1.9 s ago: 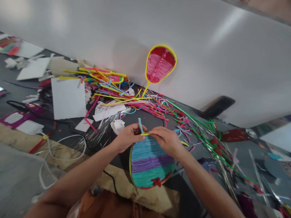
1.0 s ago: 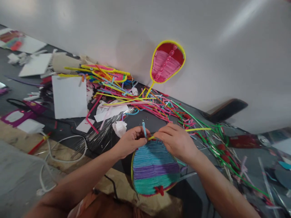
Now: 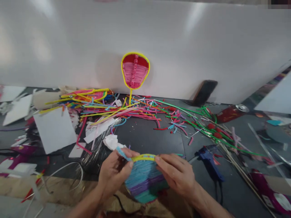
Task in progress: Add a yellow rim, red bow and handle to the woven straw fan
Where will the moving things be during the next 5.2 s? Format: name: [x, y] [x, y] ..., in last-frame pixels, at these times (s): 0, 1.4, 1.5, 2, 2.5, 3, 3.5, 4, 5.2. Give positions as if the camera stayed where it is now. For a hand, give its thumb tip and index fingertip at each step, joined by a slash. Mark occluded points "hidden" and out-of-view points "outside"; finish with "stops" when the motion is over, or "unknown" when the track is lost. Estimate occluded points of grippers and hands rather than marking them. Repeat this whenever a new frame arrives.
blue, purple and green striped woven fan: [146, 180] [154, 190] [152, 189] [147, 185] [147, 182] [148, 182] [157, 184] [154, 183] [151, 174]
yellow pipe cleaner rim strip: [146, 157] [149, 161] [148, 162] [147, 159] [150, 160] [151, 161] [152, 149] [150, 151] [164, 138]
left hand: [133, 159]/[129, 157] [138, 169]/[140, 167] [137, 167]/[139, 165] [134, 162]/[134, 161] [129, 159]/[127, 159] [130, 158]/[126, 157] [151, 151]/[149, 150] [147, 160]/[149, 155] [139, 146]/[137, 144]
right hand: [160, 166]/[154, 159] [162, 160]/[156, 160] [162, 163]/[155, 161] [166, 167]/[155, 160] [172, 175]/[164, 167] [170, 179]/[165, 171] [158, 153]/[153, 150] [155, 150]/[152, 152] [213, 161]/[214, 155]

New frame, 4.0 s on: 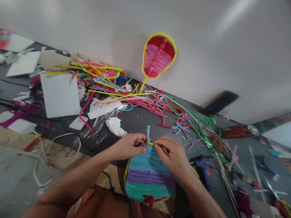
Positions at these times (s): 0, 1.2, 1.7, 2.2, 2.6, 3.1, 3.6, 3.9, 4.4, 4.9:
blue, purple and green striped woven fan: [149, 175] [147, 165] [145, 162] [143, 160] [151, 171] stops
yellow pipe cleaner rim strip: [152, 144] [168, 136] [165, 128] [162, 121] [164, 140] [179, 142] [176, 142] stops
blue hot glue gun: [201, 167] [206, 163] [233, 173] [206, 161] [201, 155] [176, 149] [175, 150] stops
left hand: [147, 152]/[150, 147] [142, 136]/[140, 134] unknown
right hand: [157, 145]/[154, 146] [207, 169]/[209, 164] [224, 175]/[225, 168] [200, 161]/[194, 156] [196, 158]/[183, 159] [176, 155]/[167, 161] [174, 158]/[168, 164] [172, 159]/[169, 167] [171, 158]/[168, 160] [173, 160]/[168, 151]

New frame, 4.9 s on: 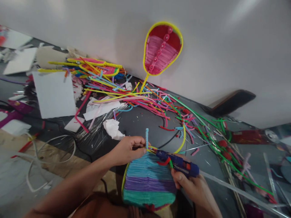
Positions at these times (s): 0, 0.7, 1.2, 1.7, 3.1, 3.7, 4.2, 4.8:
blue, purple and green striped woven fan: [148, 182] [148, 182] [145, 182] [146, 181] [146, 180] [145, 181] [146, 181] [142, 183]
yellow pipe cleaner rim strip: [179, 150] [173, 153] [182, 143] [183, 142] [155, 150] [154, 150] [155, 152] [152, 153]
blue hot glue gun: [178, 163] [208, 172] [206, 176] stops
left hand: [147, 152]/[147, 152] [146, 151]/[147, 151] [147, 152]/[146, 153] [146, 153]/[147, 153] [147, 150]/[144, 152] [146, 151]/[144, 151] [150, 150]/[145, 149] [144, 151]/[140, 150]
right hand: [175, 171]/[169, 159] [207, 180]/[218, 166] [154, 153]/[150, 150] [157, 148]/[153, 150] [162, 158]/[158, 152] [163, 158]/[157, 153] [163, 160]/[159, 152] [161, 161]/[158, 159]

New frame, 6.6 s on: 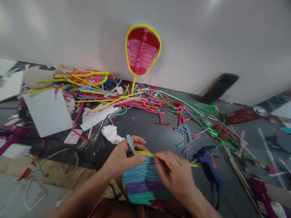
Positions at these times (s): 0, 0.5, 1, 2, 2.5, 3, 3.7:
blue, purple and green striped woven fan: [146, 183] [144, 185] [145, 185] [144, 186] [144, 184] [151, 182] [160, 177]
yellow pipe cleaner rim strip: [150, 154] [150, 155] [151, 156] [151, 157] [149, 151] [155, 150] [152, 158]
left hand: [147, 156]/[144, 143] [142, 154]/[148, 156] [146, 153]/[146, 159] [144, 151]/[146, 157] [142, 135]/[148, 127] [149, 149]/[155, 149] [159, 179]/[154, 164]
right hand: [158, 158]/[155, 160] [157, 159]/[153, 160] [158, 160]/[154, 161] [159, 170]/[153, 160] [160, 165]/[155, 156] [162, 163]/[154, 152] [170, 160]/[157, 153]

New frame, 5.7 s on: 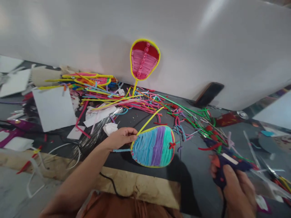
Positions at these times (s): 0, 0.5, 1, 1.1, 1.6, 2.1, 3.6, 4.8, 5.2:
blue, purple and green striped woven fan: [153, 147] [148, 149] [147, 147] [148, 147] [149, 147] [150, 147] [150, 147] [145, 150] [147, 150]
yellow pipe cleaner rim strip: [150, 120] [150, 120] [151, 112] [150, 113] [152, 110] [151, 113] [151, 114] [144, 135] [144, 136]
blue hot glue gun: [229, 162] [166, 140] [163, 136] [163, 135] [164, 135] [165, 137] [175, 140] hidden hidden
left hand: [140, 138]/[138, 139] [140, 141]/[139, 140] [140, 138]/[141, 133] [140, 138]/[141, 133] [140, 137]/[140, 132] [140, 137]/[141, 132] [140, 137]/[141, 132] [142, 140]/[143, 134] [142, 141]/[143, 135]
right hand: [222, 163]/[213, 162] [170, 147]/[166, 153] [169, 141]/[165, 147] [168, 141]/[164, 146] [166, 143]/[166, 150] [167, 145]/[170, 154] [177, 149]/[176, 158] [146, 135]/[144, 133] [151, 135]/[146, 136]

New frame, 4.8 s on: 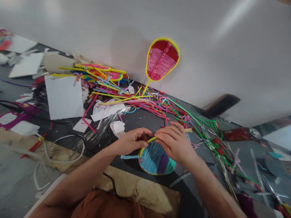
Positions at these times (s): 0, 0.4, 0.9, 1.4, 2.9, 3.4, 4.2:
blue, purple and green striped woven fan: [158, 157] [158, 156] [159, 157] [160, 160] [162, 171] [162, 167] [163, 167]
yellow pipe cleaner rim strip: [153, 139] [153, 140] [155, 140] [158, 143] [161, 152] [156, 143] [163, 138]
crumpled white tissue: [118, 128] [118, 128] [118, 128] [118, 128] [120, 126] [134, 131] [165, 121]
left hand: [151, 145]/[152, 137] [151, 145]/[152, 138] [151, 146]/[151, 137] [150, 147]/[152, 136] [118, 132]/[130, 120] [130, 134]/[125, 105] [131, 146]/[126, 117]
right hand: [156, 139]/[154, 137] [161, 140]/[155, 140] [165, 140]/[157, 140] [168, 144]/[160, 143] [172, 152]/[164, 152] [164, 143]/[157, 142] [169, 118]/[165, 117]

